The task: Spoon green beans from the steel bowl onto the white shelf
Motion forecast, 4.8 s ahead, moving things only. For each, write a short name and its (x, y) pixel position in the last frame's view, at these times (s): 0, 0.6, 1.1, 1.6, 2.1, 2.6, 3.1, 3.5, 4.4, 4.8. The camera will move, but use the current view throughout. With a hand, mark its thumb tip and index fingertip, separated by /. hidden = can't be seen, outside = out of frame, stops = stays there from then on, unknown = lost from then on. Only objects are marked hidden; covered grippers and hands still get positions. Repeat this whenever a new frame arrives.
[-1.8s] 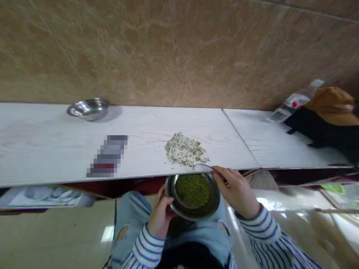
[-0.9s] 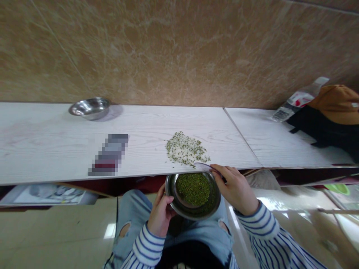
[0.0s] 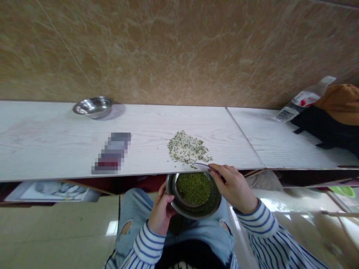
steel bowl of green mung beans: (194, 194) (192, 194) (191, 194) (190, 194) (188, 194) (184, 194) (186, 193) (187, 193) (189, 193) (190, 194)
metal spoon: (204, 167) (200, 166) (195, 163) (192, 166) (187, 163) (187, 164) (185, 153) (190, 148) (196, 157) (198, 158)
left hand: (173, 195)/(169, 180) (172, 194)/(168, 179) (170, 195)/(168, 180) (169, 194)/(167, 180) (166, 195)/(164, 181) (162, 194)/(160, 179) (165, 192)/(163, 179) (166, 191)/(164, 179) (168, 192)/(166, 179) (169, 193)/(167, 180)
right hand: (214, 173)/(208, 165) (208, 171)/(202, 164) (204, 168)/(198, 162) (203, 170)/(196, 165) (197, 169)/(191, 162) (196, 169)/(190, 163) (193, 156)/(188, 152) (197, 151)/(193, 147) (204, 162)/(199, 156) (207, 163)/(201, 157)

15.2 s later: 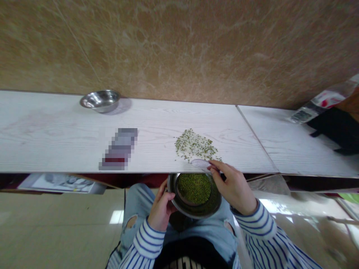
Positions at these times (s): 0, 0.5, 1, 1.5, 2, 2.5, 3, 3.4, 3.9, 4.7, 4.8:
metal spoon: (203, 163) (201, 156) (195, 157) (194, 164) (196, 160) (195, 159) (192, 158) (191, 160) stops
right hand: (213, 170)/(209, 162) (210, 162)/(205, 155) (205, 162)/(199, 156) (207, 170)/(199, 163) (207, 165)/(201, 158) (206, 164)/(200, 157) (203, 162)/(197, 156) (203, 165)/(196, 158) (205, 168)/(198, 162) stops

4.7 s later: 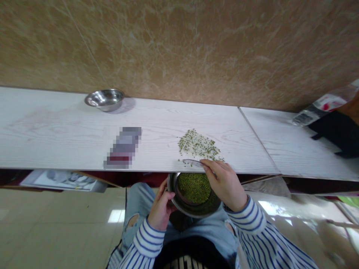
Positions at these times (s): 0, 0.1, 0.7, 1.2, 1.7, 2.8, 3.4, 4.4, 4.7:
steel bowl of green mung beans: (194, 194) (194, 193) (194, 193) (193, 194) (193, 194) (184, 192) (186, 192) stops
metal spoon: (194, 162) (194, 162) (200, 160) (197, 158) (195, 160) (184, 164) (199, 168) (193, 149) (197, 146)
left hand: (174, 193)/(172, 178) (174, 193)/(172, 178) (174, 193)/(172, 178) (172, 193)/(171, 179) (172, 192)/(170, 178) (163, 192)/(160, 177) (165, 192)/(163, 178) (167, 188)/(165, 176) (167, 187)/(166, 175)
right hand: (207, 168)/(200, 161) (207, 168)/(199, 161) (211, 167)/(204, 159) (207, 165)/(201, 157) (205, 165)/(199, 159) (195, 167)/(187, 163) (209, 173)/(203, 165) (199, 154)/(197, 148) (204, 151)/(201, 145)

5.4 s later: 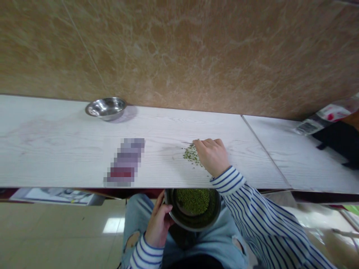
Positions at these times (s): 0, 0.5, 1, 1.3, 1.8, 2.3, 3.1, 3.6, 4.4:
metal spoon: (190, 143) (180, 146) (182, 161) (186, 168) (195, 173) (200, 167) (204, 162) (208, 161) (197, 159)
right hand: (199, 148)/(195, 146) (192, 143)/(187, 144) (193, 157)/(189, 159) (195, 163)/(193, 165) (203, 167)/(199, 170) (211, 172)/(205, 163) (213, 167)/(209, 160) (216, 167)/(212, 158) (204, 168)/(198, 158)

